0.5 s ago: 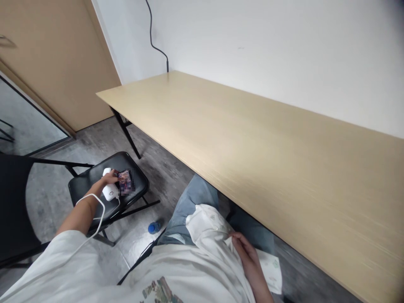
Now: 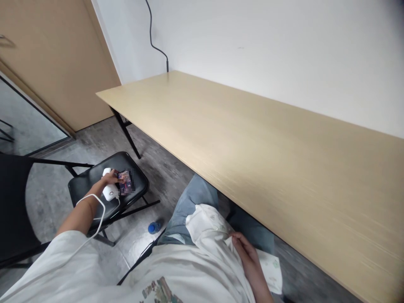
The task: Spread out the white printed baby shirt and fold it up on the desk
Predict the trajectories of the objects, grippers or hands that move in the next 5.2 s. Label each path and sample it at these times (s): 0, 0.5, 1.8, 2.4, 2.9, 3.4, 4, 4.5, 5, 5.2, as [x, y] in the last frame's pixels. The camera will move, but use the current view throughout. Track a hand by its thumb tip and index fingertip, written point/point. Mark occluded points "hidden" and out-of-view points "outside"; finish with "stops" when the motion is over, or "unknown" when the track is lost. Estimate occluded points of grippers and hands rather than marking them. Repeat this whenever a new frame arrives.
white printed baby shirt: [213, 234] [213, 233] [214, 233] [216, 236] [272, 285] outside [291, 212] [275, 169] [267, 162] [264, 159]
right hand: [232, 237]/[229, 238] [232, 238]/[229, 239] [233, 237]/[230, 239] [242, 243]/[238, 246] unknown

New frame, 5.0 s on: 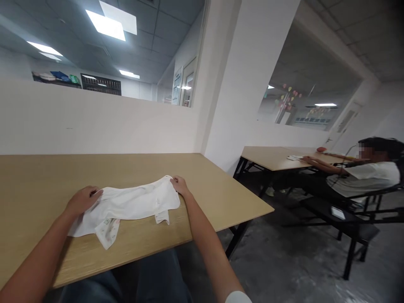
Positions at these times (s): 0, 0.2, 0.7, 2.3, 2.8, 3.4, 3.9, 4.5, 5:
white printed baby shirt: [126, 206] [125, 205] [125, 202] [139, 209] [137, 204] [143, 202] [140, 202] [141, 198] [136, 201]
left hand: [101, 192]/[97, 197] [98, 191]/[95, 197] [102, 180]/[102, 183] [116, 203]/[111, 205] unknown
right hand: [171, 181]/[172, 184] [169, 180]/[171, 184] [170, 178]/[170, 182] [156, 196]/[161, 198] [161, 188]/[166, 189] [172, 185]/[172, 179] [172, 189]/[173, 184] [174, 186]/[177, 180] [176, 189]/[177, 178]

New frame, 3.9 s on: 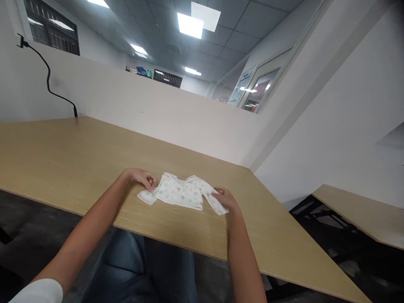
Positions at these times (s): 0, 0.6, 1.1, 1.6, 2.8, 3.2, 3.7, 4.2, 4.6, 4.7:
white printed baby shirt: [181, 192] [182, 188] [177, 189] [175, 187] [179, 183] [178, 183] stops
left hand: [151, 193]/[155, 189] [157, 168]/[153, 170] [148, 163]/[149, 156] [142, 157]/[139, 150] [145, 151]/[143, 143] [145, 159]/[144, 154] [154, 166]/[154, 168] [152, 170]/[154, 167] stops
right hand: [212, 193]/[214, 189] [215, 191]/[218, 186] [216, 195]/[220, 185] [217, 194]/[219, 188] [231, 180]/[232, 180] [222, 182]/[226, 180] [179, 199]/[179, 203] [186, 205]/[186, 210] [174, 203]/[172, 203] [174, 202]/[173, 205]

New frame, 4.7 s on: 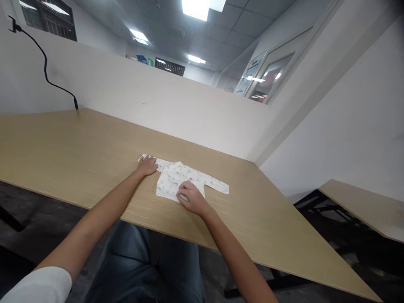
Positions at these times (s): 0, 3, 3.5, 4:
right hand: [179, 196]/[177, 198] [192, 190]/[190, 192] [192, 190]/[191, 192] [188, 194]/[191, 196]

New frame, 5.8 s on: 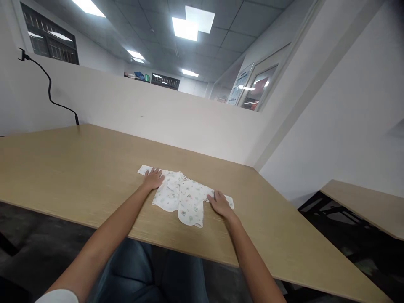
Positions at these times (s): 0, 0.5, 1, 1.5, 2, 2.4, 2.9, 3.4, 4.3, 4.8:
white printed baby shirt: [181, 197] [186, 190] stops
right hand: [209, 193]/[212, 189] [213, 188]/[216, 185] [208, 189]/[206, 186] [190, 204]/[187, 204] [193, 213]/[190, 213] [183, 205]/[182, 203] [179, 209]/[181, 207] [177, 209]/[173, 209] [179, 205]/[178, 206] [181, 209]/[180, 211]

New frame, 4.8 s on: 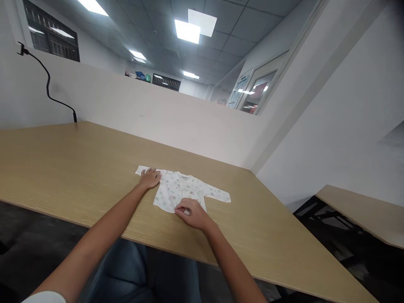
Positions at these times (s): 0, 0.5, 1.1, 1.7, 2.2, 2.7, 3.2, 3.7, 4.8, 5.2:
left hand: [160, 174]/[161, 173] [160, 174]/[161, 173] [169, 177]/[171, 175] [181, 195]/[180, 185] [177, 188]/[180, 183] [179, 195]/[181, 186] [170, 177]/[172, 178] [179, 185]/[173, 190] [180, 187]/[176, 194] [173, 191]/[177, 190]
right hand: [177, 210]/[176, 213] [190, 212]/[191, 214] [188, 191]/[184, 188] [182, 190]/[187, 183] [187, 188]/[186, 182] unknown

